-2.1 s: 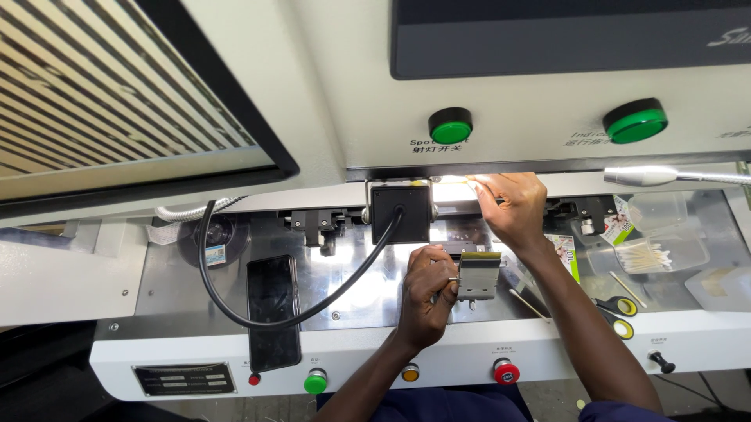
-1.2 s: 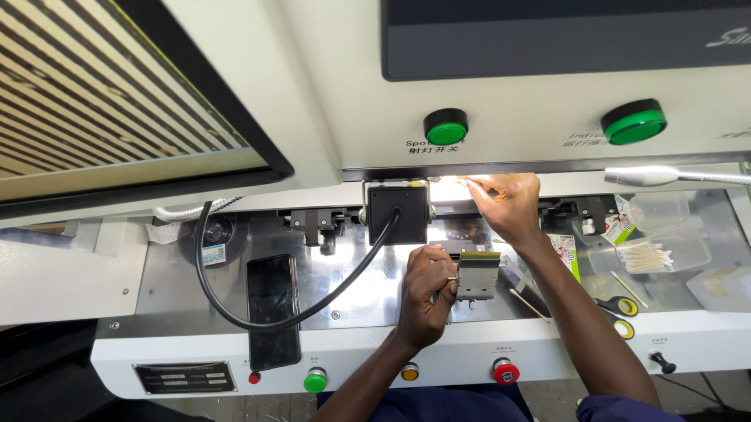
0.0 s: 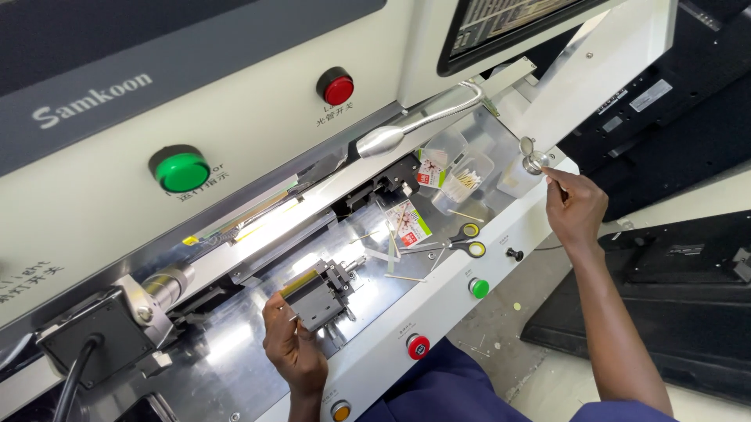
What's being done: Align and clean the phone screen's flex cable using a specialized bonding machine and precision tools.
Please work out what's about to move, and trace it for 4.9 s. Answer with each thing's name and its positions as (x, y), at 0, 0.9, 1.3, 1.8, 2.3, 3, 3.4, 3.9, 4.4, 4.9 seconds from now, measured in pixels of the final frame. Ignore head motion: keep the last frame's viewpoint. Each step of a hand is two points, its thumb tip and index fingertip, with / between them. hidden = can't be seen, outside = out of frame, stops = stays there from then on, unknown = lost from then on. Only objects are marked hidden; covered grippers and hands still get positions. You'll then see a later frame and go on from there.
metal alignment clamp fixture with flex cable: (315, 299) (309, 301) (316, 302) (316, 308) (317, 309) (316, 309) (316, 310) (317, 309) (309, 302) (300, 288)
wooden cotton swab: (546, 171) (478, 174) (283, 223) (274, 226) (296, 214) (286, 220) (264, 235) (288, 219) (369, 210) (364, 233)
left hand: (300, 319)/(323, 307) (294, 324)/(317, 305) (297, 322)/(315, 326) (295, 328)/(312, 335) (296, 329)/(313, 334) (295, 330)/(312, 335) (295, 332)/(313, 336) (296, 331)/(313, 336) (291, 324)/(311, 328) (282, 301)/(306, 314)
right hand: (553, 176)/(547, 165) (481, 176)/(475, 167) (294, 221)/(289, 225) (293, 218)/(274, 227) (309, 209)/(295, 217) (303, 211)/(286, 219) (279, 226)/(265, 234) (306, 212)/(289, 220) (381, 212)/(369, 205) (344, 274)/(331, 267)

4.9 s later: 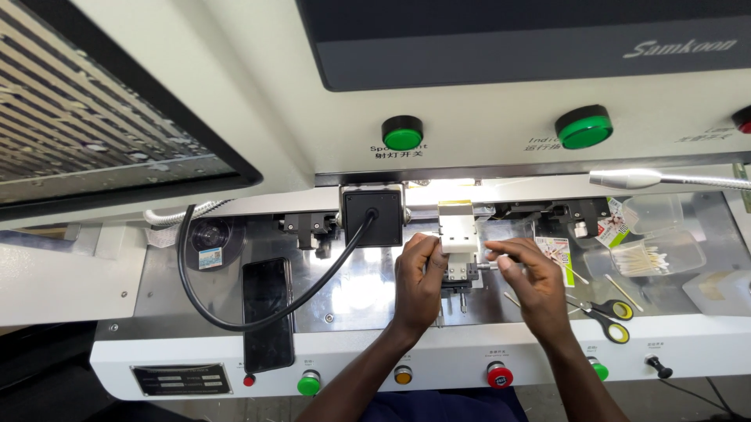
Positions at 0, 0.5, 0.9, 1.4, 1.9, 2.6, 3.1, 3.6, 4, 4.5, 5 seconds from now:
wooden cotton swab: (543, 233) (532, 255) (521, 278) (521, 278) (521, 278) (521, 278) (521, 278) (521, 278) (521, 278) hidden hidden
left hand: (439, 245)/(448, 269) (436, 229)/(446, 253) (438, 221)/(428, 213) (442, 225)/(428, 213) (441, 230)/(425, 217) (442, 230)/(427, 218) (441, 231)/(428, 219) (441, 232)/(430, 220) (441, 232)/(432, 221) (435, 232)/(419, 251) (435, 232)/(420, 250)
right hand: (501, 257)/(488, 244) (453, 230)/(441, 236) (452, 219)/(441, 217) (452, 221)/(443, 217) (453, 224)/(445, 218) (453, 227)/(445, 222) (453, 227)/(446, 222) (451, 225)/(443, 222) (457, 229)/(449, 223) (496, 260)/(485, 246) (495, 276)/(482, 274)

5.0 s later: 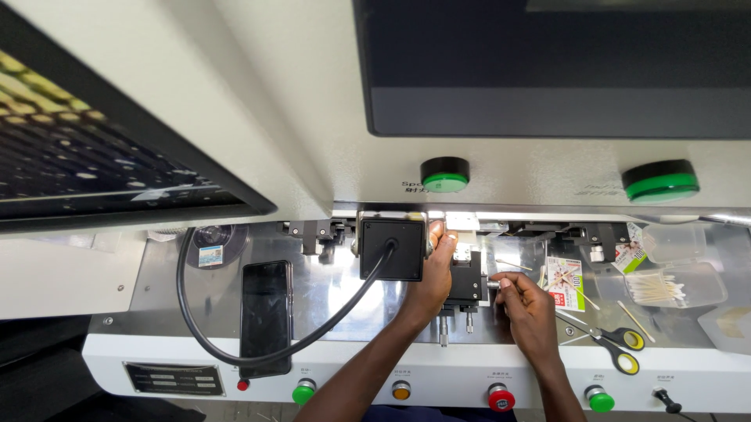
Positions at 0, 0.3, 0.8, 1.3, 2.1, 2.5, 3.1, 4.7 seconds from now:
metal alignment clamp fixture with flex cable: (462, 253) (463, 253) (462, 253) (462, 252) (461, 252) (460, 252) (460, 252) (454, 232)
left hand: (449, 234)/(433, 251) (449, 235)/(432, 251) (449, 235)/(434, 251) (447, 234)/(435, 248) (446, 230)/(438, 249) (444, 231)/(434, 251) (446, 232)/(440, 250) (445, 211)/(434, 230)

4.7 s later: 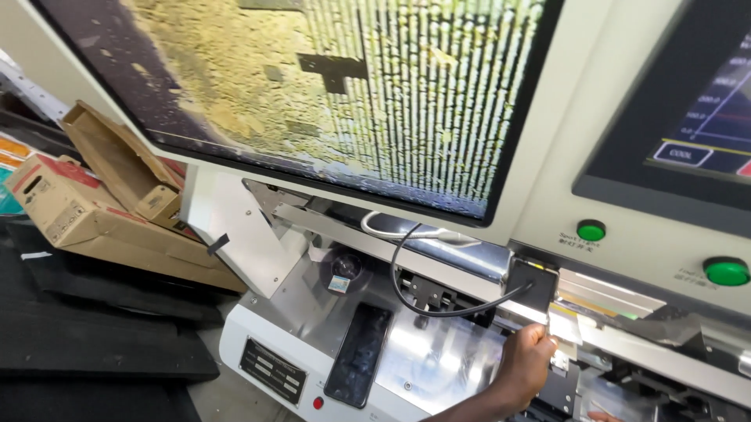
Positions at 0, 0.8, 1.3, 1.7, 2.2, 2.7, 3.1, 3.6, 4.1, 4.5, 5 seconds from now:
metal alignment clamp fixture with flex cable: (561, 363) (563, 357) (564, 359) (561, 358) (560, 383) (561, 387) (560, 390) stops
left hand: (555, 340)/(540, 353) (555, 338)/(540, 349) (556, 343)/(542, 354) (554, 346)/(540, 357) (555, 363)/(538, 370) (552, 367)/(537, 377) (553, 370)/(538, 378) (553, 369)/(542, 380) (552, 369)/(536, 378) stops

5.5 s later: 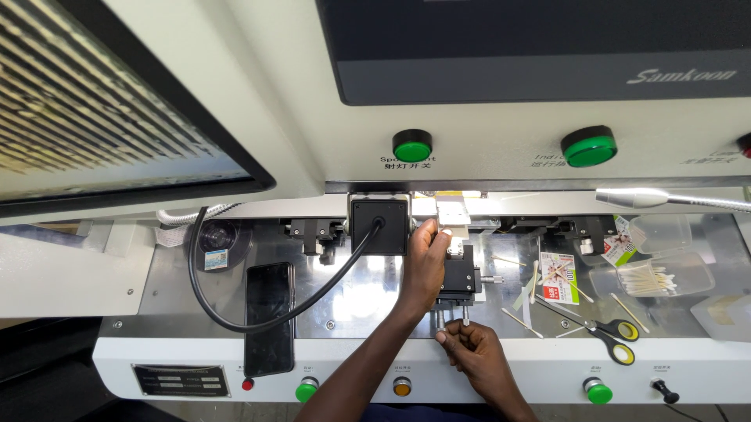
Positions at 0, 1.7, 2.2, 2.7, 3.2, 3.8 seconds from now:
metal alignment clamp fixture with flex cable: (456, 247) (458, 228) (467, 220) (484, 237) (467, 259) (472, 263)
left hand: (446, 233)/(434, 247) (449, 212)/(460, 211) (458, 209)/(451, 223) (477, 221)/(468, 230) (464, 244)/(454, 257) (464, 248)/(451, 263)

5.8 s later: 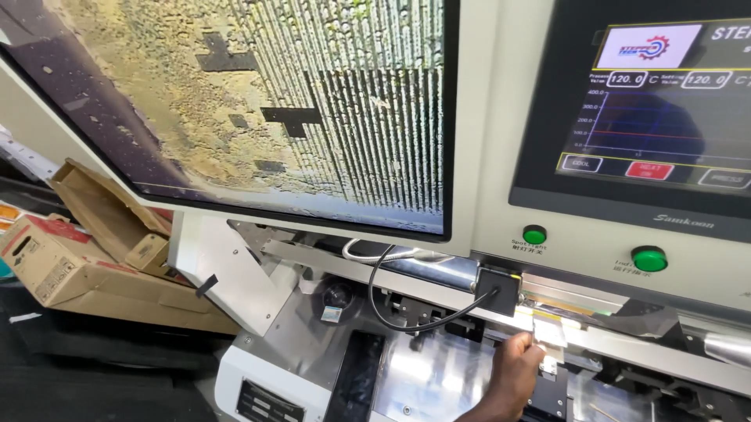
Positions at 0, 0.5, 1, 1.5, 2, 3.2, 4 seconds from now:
metal alignment clamp fixture with flex cable: (549, 366) (551, 385) (552, 381) (551, 380) (551, 380) (564, 398) (563, 402)
left hand: (540, 352)/(530, 361) (543, 361)/(528, 369) (544, 358)/(530, 371) (545, 360)/(526, 373) (544, 361)/(528, 375) (557, 394)/outside (551, 403)/outside

